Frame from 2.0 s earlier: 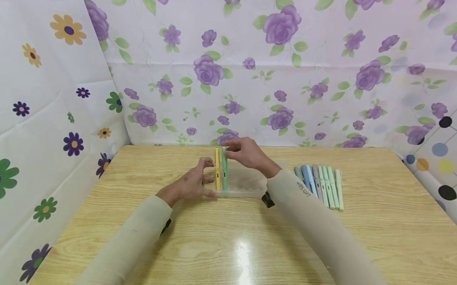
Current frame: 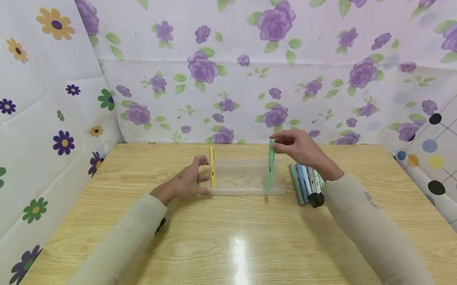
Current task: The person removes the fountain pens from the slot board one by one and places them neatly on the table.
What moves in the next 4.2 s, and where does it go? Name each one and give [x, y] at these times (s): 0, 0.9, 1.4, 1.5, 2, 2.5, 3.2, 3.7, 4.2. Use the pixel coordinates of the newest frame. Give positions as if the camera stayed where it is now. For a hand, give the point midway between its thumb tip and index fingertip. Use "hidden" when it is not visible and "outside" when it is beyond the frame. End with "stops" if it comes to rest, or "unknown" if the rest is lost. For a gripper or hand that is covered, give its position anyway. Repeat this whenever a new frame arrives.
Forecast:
bright green fountain pen: [271, 166] [318, 171] [344, 175] [347, 177] [346, 185] [342, 186] [344, 189] stops
right hand: [267, 143] [313, 146] [338, 150] [340, 152] [338, 161] [336, 165] [334, 169] [336, 172] [336, 172]

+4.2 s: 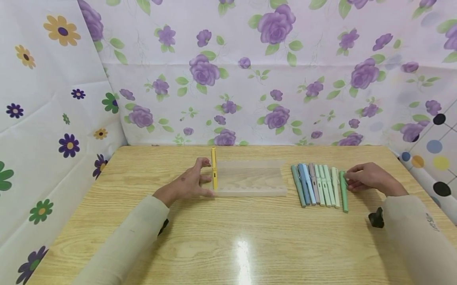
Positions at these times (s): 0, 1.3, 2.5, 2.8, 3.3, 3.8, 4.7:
right hand: [339, 174] [326, 152] [263, 148] [251, 150] [231, 151] [220, 152] [212, 151]

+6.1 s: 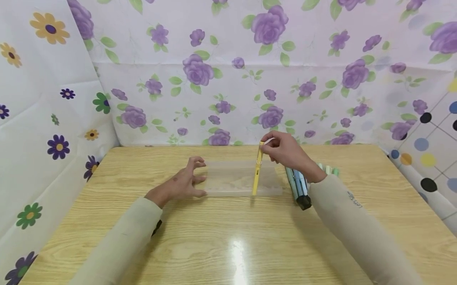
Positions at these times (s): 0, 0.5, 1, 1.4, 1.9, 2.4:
yellow fountain pen: [258, 169] [291, 170] [319, 173] [335, 178] [343, 184] [342, 188]
right hand: [257, 146] [290, 147] [316, 150] [331, 155] [339, 164] [338, 167]

